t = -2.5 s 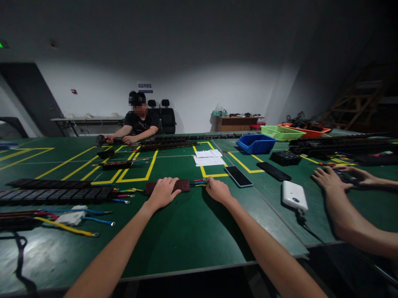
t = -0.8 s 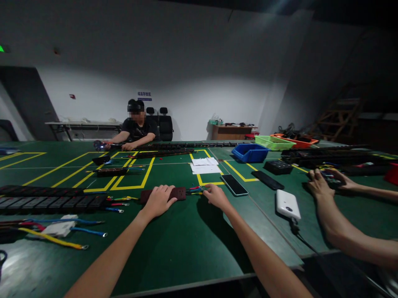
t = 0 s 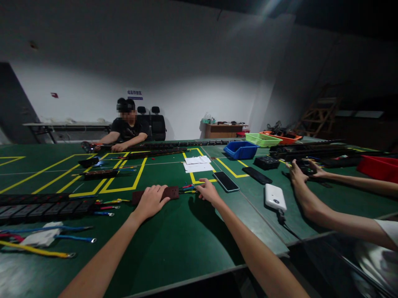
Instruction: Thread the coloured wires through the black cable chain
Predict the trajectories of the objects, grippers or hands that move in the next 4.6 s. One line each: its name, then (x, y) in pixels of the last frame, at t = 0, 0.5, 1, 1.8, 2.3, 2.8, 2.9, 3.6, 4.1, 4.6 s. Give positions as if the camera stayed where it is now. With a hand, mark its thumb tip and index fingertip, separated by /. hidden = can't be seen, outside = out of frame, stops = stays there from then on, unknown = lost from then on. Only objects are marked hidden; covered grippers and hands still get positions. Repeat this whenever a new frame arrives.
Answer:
right hand: (197, 187)/(198, 181) (197, 185)/(198, 179) (197, 179)/(196, 178) (197, 184)/(196, 181) (196, 183)/(194, 180) (195, 185)/(194, 183) (196, 187)/(196, 185) (198, 188)/(198, 191) (197, 187)/(197, 189) (199, 181)/(199, 183)

